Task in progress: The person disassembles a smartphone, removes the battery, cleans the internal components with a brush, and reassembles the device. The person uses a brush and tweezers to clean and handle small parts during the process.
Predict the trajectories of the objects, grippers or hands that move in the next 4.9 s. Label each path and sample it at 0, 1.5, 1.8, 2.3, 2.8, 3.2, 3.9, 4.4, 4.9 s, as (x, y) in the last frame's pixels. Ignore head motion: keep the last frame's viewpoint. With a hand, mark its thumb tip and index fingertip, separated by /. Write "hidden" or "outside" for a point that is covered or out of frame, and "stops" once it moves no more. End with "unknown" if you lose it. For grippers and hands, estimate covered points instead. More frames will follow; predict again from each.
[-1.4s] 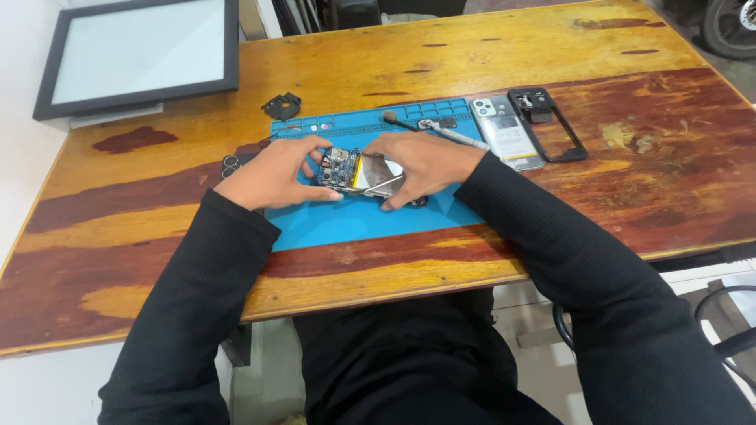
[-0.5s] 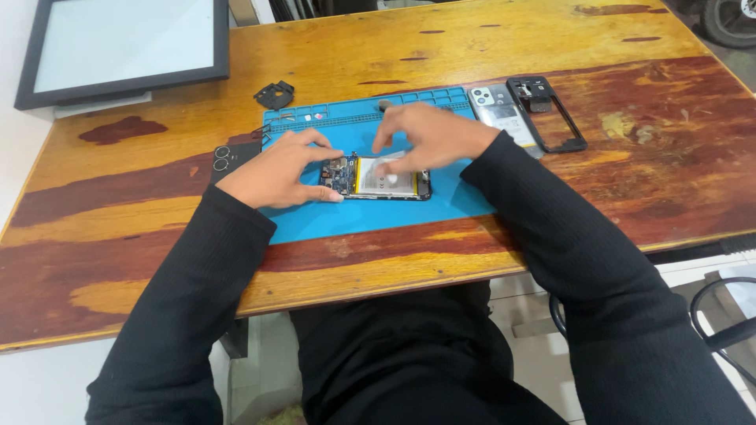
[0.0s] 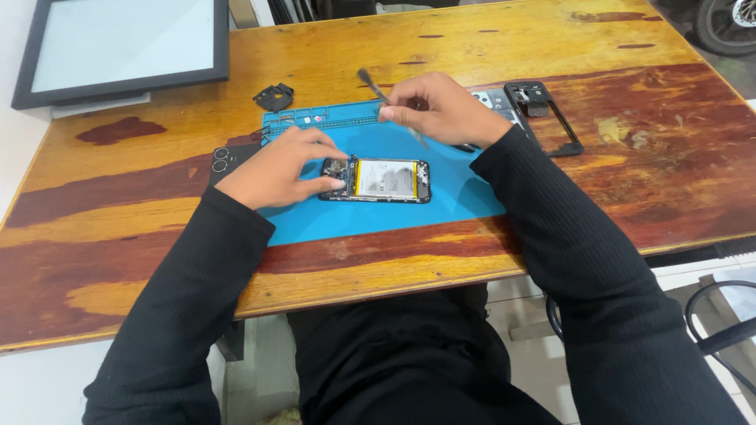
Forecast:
phone chassis with circuit board: (374, 181) (383, 182) (382, 182) (386, 182) (364, 172) (370, 191) (367, 188) (370, 187) (355, 183)
white battery with yellow edges: (387, 178) (398, 176) (395, 177) (403, 173) (374, 151) (371, 176) (377, 148) (398, 117) (388, 133)
thin metal pry tool: (391, 106) (405, 115) (400, 115) (401, 107) (416, 79) (399, 98) hidden hidden (398, 111)
left hand: (336, 189)/(344, 160) (377, 208)/(376, 155) (376, 207)/(379, 159) (384, 205)/(374, 156) (340, 137)/(334, 127) (354, 161)/(348, 158) (360, 201)/(356, 137) (364, 195)/(372, 157) (326, 216)/(337, 139)
right hand: (384, 116)/(392, 122) (397, 103)/(404, 101) (391, 102)/(396, 101) (391, 96)/(398, 94) (408, 64)/(409, 70) (390, 106)/(388, 114) (380, 148)/(367, 148) (399, 113)/(399, 117) (395, 132)/(420, 128)

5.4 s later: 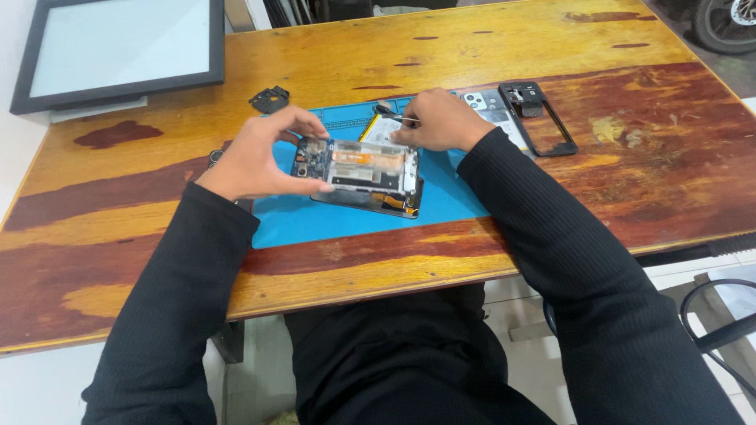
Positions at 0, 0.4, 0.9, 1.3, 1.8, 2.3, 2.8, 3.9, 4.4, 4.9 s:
phone chassis with circuit board: (356, 166) (335, 147) (293, 125) (288, 132) (312, 153) (303, 177) (287, 223) stops
phone display panel with orange flex cable: (369, 198) (369, 198) (369, 198) (363, 190) (373, 192) (375, 197) (375, 198) (362, 167) (328, 153) (325, 164)
thin metal pry tool: (399, 116) (401, 91) (388, 109) (371, 168) (363, 182) (366, 180) (429, 102) hidden hidden hidden
black cleaning brush: (392, 113) (392, 113) (392, 113) (392, 113) (392, 113) (392, 113) (392, 113) (392, 113) (416, 125) (369, 61)
left hand: (325, 190)/(320, 135) (307, 170)/(293, 115) (278, 147)/(250, 121) (279, 153)/(248, 131) (301, 189)/(261, 131) (325, 195)/(268, 157) (359, 230)/(339, 183) (351, 150)/(344, 130) (308, 111)/(339, 106) (284, 104)/(344, 92)
right hand: (397, 140)/(418, 134) (383, 97)/(407, 107) (361, 151)/(383, 103) (369, 210)/(374, 168) (386, 217)/(368, 173) (383, 220)/(367, 178) (442, 106)/(438, 102) (434, 140)/(442, 118) (427, 148)/(438, 133) (397, 81)/(393, 58)

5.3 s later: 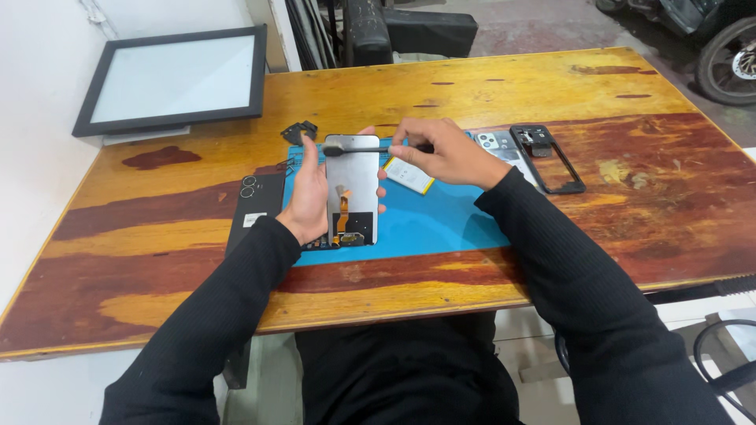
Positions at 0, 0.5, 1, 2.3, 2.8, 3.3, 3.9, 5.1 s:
black cleaning brush: (378, 150) (401, 145) (417, 170) (404, 166) (401, 192) (394, 167) (383, 187) (419, 177)
left hand: (303, 134)/(373, 133) (301, 136)/(364, 133) (301, 134)/(362, 129) (299, 135)/(358, 127) (281, 135)/(361, 126) (324, 149)/(363, 140) (299, 135)/(373, 146) (384, 237)/(397, 189)
right hand: (396, 159)/(400, 156) (410, 156)/(422, 157) (419, 163)/(429, 162) (401, 174)/(416, 170) (414, 182)/(430, 179) (412, 165)/(423, 169) (393, 188)/(413, 186) (417, 179)/(432, 178)

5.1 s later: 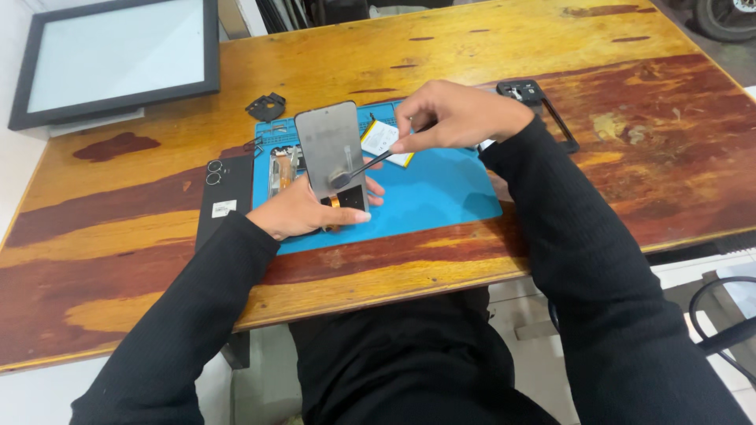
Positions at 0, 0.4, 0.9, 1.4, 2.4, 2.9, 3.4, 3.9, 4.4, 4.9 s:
phone display panel with orange flex cable: (332, 161) (331, 158) (332, 156) (331, 158) (334, 160) (325, 150) (261, 115) (265, 117) (270, 119) (289, 132)
black cleaning brush: (380, 158) (373, 166) (381, 156) (367, 166) (369, 167) (365, 152) (342, 156) (347, 148) (363, 126) (372, 148)
left hand: (364, 219)/(376, 165) (365, 213)/(372, 169) (364, 216)/(373, 179) (365, 217)/(374, 179) (366, 219)/(374, 180) (272, 120)/(361, 144) (193, 105)/(297, 102) (199, 102)/(303, 105) (208, 108)/(295, 97) (230, 105)/(328, 118)
right hand: (396, 153)/(413, 151) (392, 158)/(410, 149) (390, 155)/(403, 145) (385, 159)/(408, 144) (385, 158)/(403, 143) (372, 149)/(391, 138) (354, 164)/(373, 159) (351, 166)/(369, 163) (382, 135)/(392, 128) (385, 135)/(394, 132)

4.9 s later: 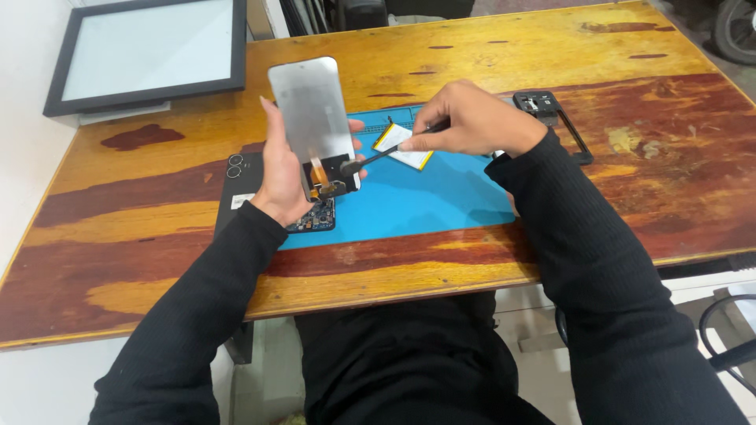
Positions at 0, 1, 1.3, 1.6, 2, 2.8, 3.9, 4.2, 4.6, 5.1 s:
phone display panel with orange flex cable: (314, 129) (320, 134) (324, 138) (322, 136) (323, 137) (335, 143) (343, 141) (309, 128) (306, 126) (319, 132)
black cleaning brush: (392, 149) (394, 84) (405, 90) (389, 143) (392, 130) (378, 138) (379, 131) (392, 125) (382, 131) (396, 91)
left hand: (261, 100)/(352, 118) (270, 103)/(363, 129) (278, 103)/(365, 131) (272, 102)/(361, 131) (276, 106)/(364, 131) (292, 112)/(366, 137) (277, 113)/(368, 129) (250, 105)/(348, 116) (250, 106)/(331, 102) (261, 107)/(356, 123)
right hand: (406, 137)/(414, 134) (412, 96)/(419, 96) (408, 113)/(418, 113) (399, 125)/(417, 127) (392, 120)/(408, 127) (380, 127)/(393, 130) (385, 140)/(400, 137) (400, 135)/(419, 129) (395, 137)/(419, 135) (409, 99)/(426, 102)

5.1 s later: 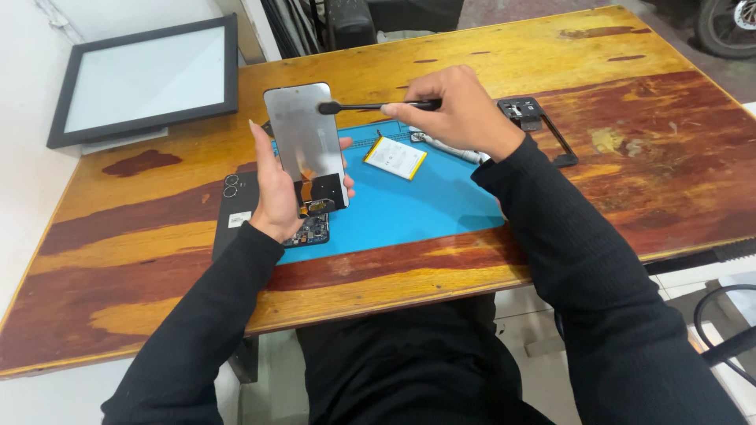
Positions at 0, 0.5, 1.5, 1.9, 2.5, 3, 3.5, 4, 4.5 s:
phone display panel with orange flex cable: (306, 149) (318, 155) (309, 150) (295, 142) (279, 135) (284, 134) (270, 141) (274, 145) (289, 153)
black cleaning brush: (378, 106) (371, 105) (392, 97) (377, 115) (370, 148) (368, 168) (363, 174) (350, 190) (343, 198)
left hand: (249, 129)/(342, 138) (280, 130)/(346, 137) (268, 125)/(343, 135) (250, 118)/(324, 120) (232, 119)/(297, 114) (221, 118)/(311, 116) (219, 122)/(297, 115) (232, 118)/(293, 121) (259, 126)/(307, 143)
right hand: (391, 113)/(407, 115) (385, 113)/(398, 123) (401, 106)/(417, 119) (390, 122)/(408, 131) (379, 152)/(404, 156) (378, 175)/(398, 164) (373, 180)/(387, 161) (359, 196)/(373, 176) (355, 201)/(374, 187)

